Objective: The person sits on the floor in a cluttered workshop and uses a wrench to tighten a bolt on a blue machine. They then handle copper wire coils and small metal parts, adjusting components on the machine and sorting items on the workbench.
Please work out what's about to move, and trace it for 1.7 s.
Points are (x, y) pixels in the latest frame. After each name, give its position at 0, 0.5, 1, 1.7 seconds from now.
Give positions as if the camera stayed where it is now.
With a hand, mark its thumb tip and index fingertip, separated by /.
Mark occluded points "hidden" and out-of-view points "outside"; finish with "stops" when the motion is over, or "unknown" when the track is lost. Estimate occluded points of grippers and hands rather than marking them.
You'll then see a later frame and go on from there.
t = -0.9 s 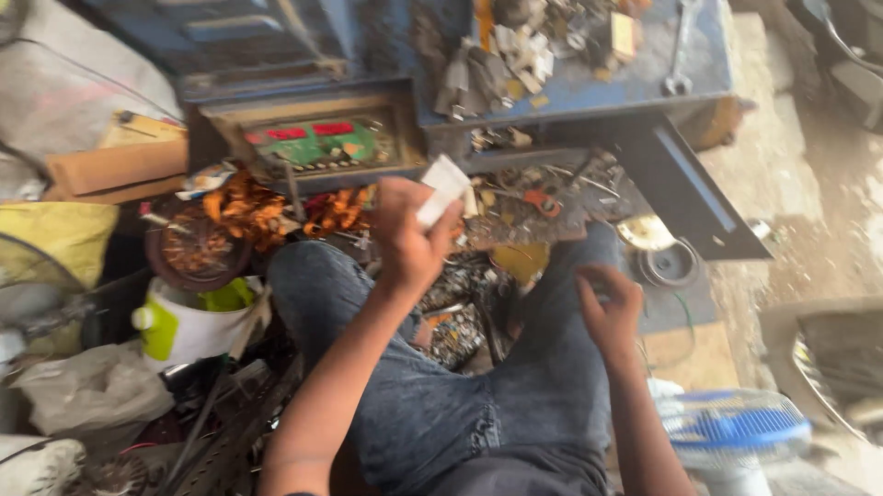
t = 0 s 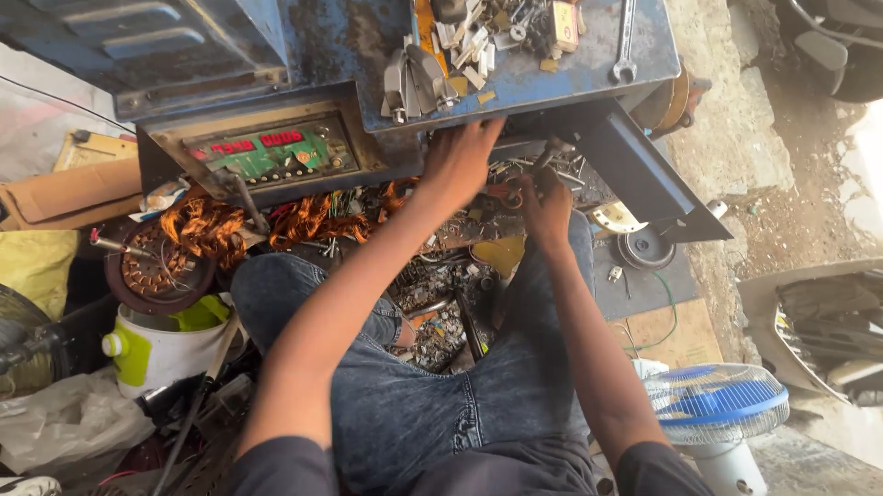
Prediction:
dark blue metal cabinet door: (646, 172) (646, 172) (646, 172) (550, 143)
orange-handled scissors: (502, 192) (502, 192) (484, 196) (484, 187)
left hand: (476, 147)/(496, 114) (441, 278)/(445, 250) (436, 299)/(440, 274) (453, 327)/(454, 301)
right hand: (523, 177)/(531, 173) (500, 139)/(515, 130) (503, 216)/(502, 186) (492, 224)/(498, 204)

